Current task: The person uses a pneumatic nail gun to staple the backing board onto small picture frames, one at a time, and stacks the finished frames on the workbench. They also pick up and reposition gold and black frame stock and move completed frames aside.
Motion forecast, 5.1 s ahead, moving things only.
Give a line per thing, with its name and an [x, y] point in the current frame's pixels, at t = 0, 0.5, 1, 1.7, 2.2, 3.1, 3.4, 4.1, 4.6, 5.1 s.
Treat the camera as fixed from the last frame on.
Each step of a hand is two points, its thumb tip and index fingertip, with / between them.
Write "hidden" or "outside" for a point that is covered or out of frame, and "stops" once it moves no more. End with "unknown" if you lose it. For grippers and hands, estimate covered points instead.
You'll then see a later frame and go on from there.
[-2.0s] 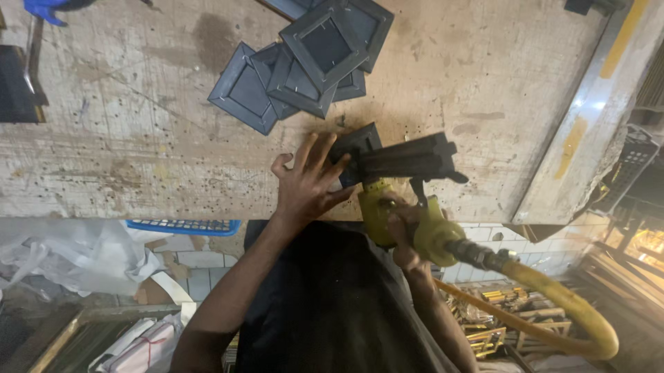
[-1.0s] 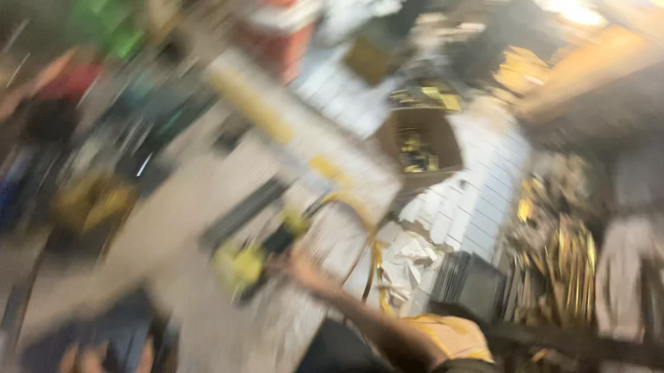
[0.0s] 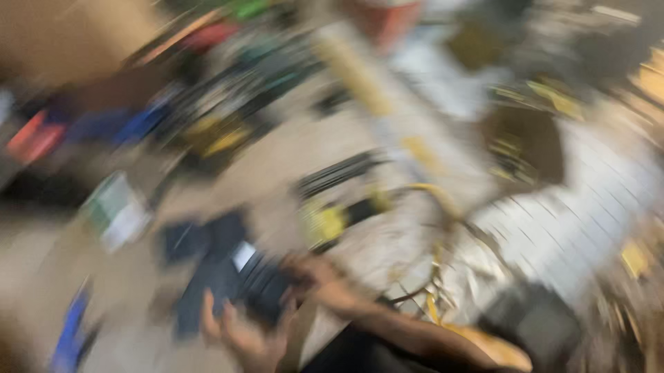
small black picture frame: [259, 290] [229, 340] [245, 320] [235, 342] [256, 365] [288, 368] [264, 354] outside outside outside
small black picture frame: [183, 241] [183, 241] [183, 241] [223, 340] hidden hidden hidden hidden hidden hidden
small black picture frame: [214, 291] [214, 291] [215, 291] [237, 279] [249, 261] [308, 320] [283, 331] hidden hidden hidden
small black picture frame: [183, 322] [183, 322] [183, 322] [183, 322] [183, 322] [183, 322] [183, 322] [183, 322] [218, 285] hidden
small black picture frame: [208, 300] [208, 300] [208, 300] [208, 300] [208, 300] [208, 300] [208, 300] [208, 300] [243, 295] hidden
left hand: [286, 307]/[225, 305] [219, 349]/[205, 343] [239, 325]/[220, 312] [229, 354]/[202, 343] outside/[230, 368] outside/[275, 358] [261, 367]/[238, 339] outside/[262, 367] outside outside
right hand: [288, 291]/[290, 278] [248, 242]/[231, 196] [237, 313]/[183, 288] [235, 327]/[218, 296] [262, 271]/[244, 240] [297, 320]/[272, 299] [280, 337]/[269, 296] outside/[245, 343] [234, 283]/[220, 255] outside

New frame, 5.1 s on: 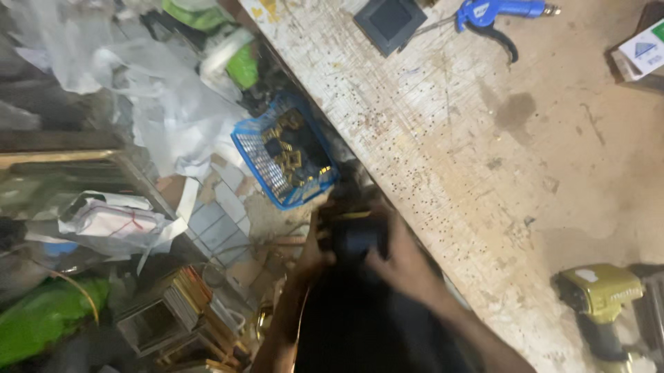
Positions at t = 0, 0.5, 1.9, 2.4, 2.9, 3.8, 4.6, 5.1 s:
small black picture frame: [355, 234] [311, 244] hidden hidden hidden hidden hidden hidden
small black picture frame: [390, 21] [390, 21] [390, 21] [390, 21] [389, 9] outside outside outside
left hand: [338, 259]/[323, 200] [308, 253]/[313, 229] [227, 181]/[223, 176] [277, 102]/[266, 85] [417, 42]/outside outside outside outside
right hand: [373, 253]/[380, 204] [317, 252]/[322, 197] [296, 192]/[296, 184] [464, 209]/[446, 195] [509, 224]/[491, 205] outside outside outside

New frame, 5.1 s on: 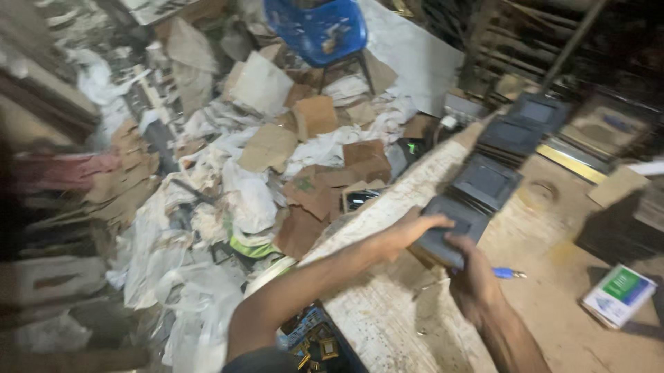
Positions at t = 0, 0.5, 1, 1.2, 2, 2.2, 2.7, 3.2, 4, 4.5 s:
small black picture frame: [451, 230] [483, 328] outside outside outside outside outside outside outside outside
stack of black and gold frames: [444, 243] outside outside outside outside outside outside outside outside outside
left hand: [453, 222]/[453, 221] outside/[515, 353] outside outside outside outside outside outside outside outside
right hand: [451, 237]/[444, 226] outside outside outside outside outside outside outside outside outside

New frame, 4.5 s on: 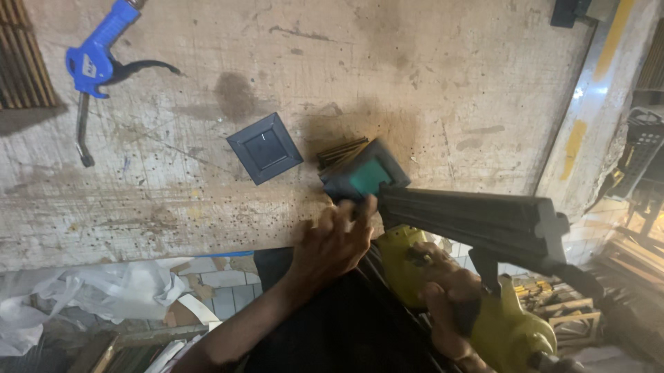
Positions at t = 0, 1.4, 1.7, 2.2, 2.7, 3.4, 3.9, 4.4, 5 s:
yellow pneumatic nail gun: [467, 269] [439, 250] [449, 257] [442, 239] [443, 247] [449, 256] [432, 242] [420, 241] [435, 245]
small gold picture frame: [367, 176] [260, 56] stops
small black picture frame: hidden hidden hidden [362, 185] [302, 124] stops
small black picture frame: hidden hidden hidden hidden hidden [346, 184] [356, 186] [309, 84] [309, 84]
left hand: [375, 228]/[370, 195] [359, 219]/[356, 190] [359, 221]/[354, 189] [377, 223]/[355, 197] [355, 235]/[358, 195] [363, 228]/[363, 201] [369, 224]/[351, 198] [356, 228]/[347, 187] [362, 220]/[363, 193]
right hand: [433, 291]/[438, 288] [421, 270]/[427, 247] [418, 273]/[420, 265] [417, 264]/[409, 254] [417, 268]/[416, 264] [422, 271]/[432, 271] [407, 266]/[421, 262] [394, 267]/[403, 261] [405, 262]/[399, 271]

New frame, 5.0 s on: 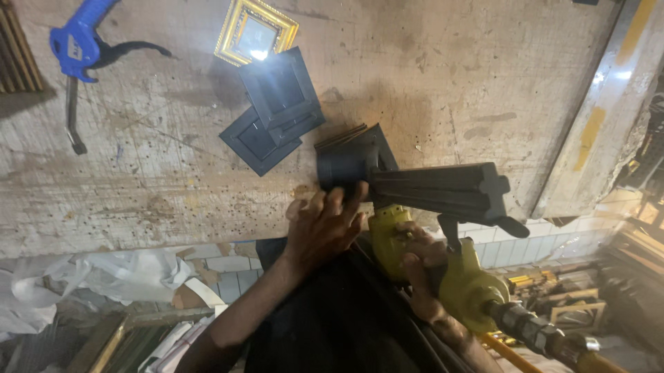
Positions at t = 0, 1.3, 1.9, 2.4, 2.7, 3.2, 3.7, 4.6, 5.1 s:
yellow pneumatic nail gun: [438, 238] [427, 225] [415, 222] [416, 204] [419, 197] [421, 221] [421, 218] [404, 209] [403, 197]
stack of black and gold frames: [355, 164] [351, 158] [352, 159] [348, 154] [347, 153] [349, 163] [348, 157] [343, 159] [338, 155]
small black picture frame: [348, 171] [191, 112] stops
small black picture frame: hidden [349, 154] [355, 171] [259, 117] stops
small black picture frame: hidden hidden hidden hidden [343, 161] [347, 169] [267, 105] [181, 65] [181, 65]
small black picture frame: hidden hidden hidden hidden hidden hidden hidden [343, 163] [271, 95]
left hand: [363, 210]/[365, 182] [355, 203]/[341, 168] [361, 207]/[348, 178] [357, 190]/[347, 166] [351, 195]/[338, 168] [357, 200]/[343, 175] [337, 177]/[317, 146] [352, 200]/[338, 173] [339, 182]/[336, 153]
right hand: [407, 254]/[400, 263] [404, 243]/[411, 246] [399, 247]/[412, 243] [415, 228]/[430, 221] [404, 222]/[415, 217] [398, 243]/[411, 237] [400, 243]/[395, 233] [386, 233]/[394, 229] [391, 223]/[398, 218]

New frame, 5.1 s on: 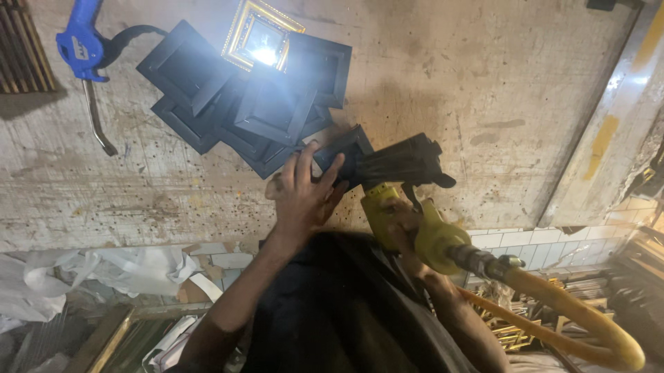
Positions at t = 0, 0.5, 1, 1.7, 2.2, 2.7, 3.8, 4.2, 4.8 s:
yellow pneumatic nail gun: [407, 202] [425, 217] [418, 208] [415, 210] [426, 213] [414, 199] [417, 205] [479, 141] [480, 118]
stack of black and gold frames: [342, 157] [345, 148] [345, 152] [344, 149] [359, 157] [358, 156] [358, 162] [336, 173] [256, 173]
small black picture frame: hidden hidden [348, 166] [342, 161] outside stops
left hand: [343, 185]/[340, 156] [358, 203]/[363, 175] [355, 193]/[350, 156] [347, 202]/[338, 170] [362, 190]/[367, 162] [354, 195]/[349, 158] [356, 189]/[347, 177] [343, 196]/[320, 146] [247, 170]/[243, 156]
right hand: [393, 227]/[401, 223] [401, 235]/[403, 231] [400, 233]/[410, 230] [399, 236]/[401, 233] [404, 236]/[410, 231] [397, 220]/[402, 216] [399, 227]/[410, 224] [483, 166]/[473, 157] [344, 75]/[351, 29]

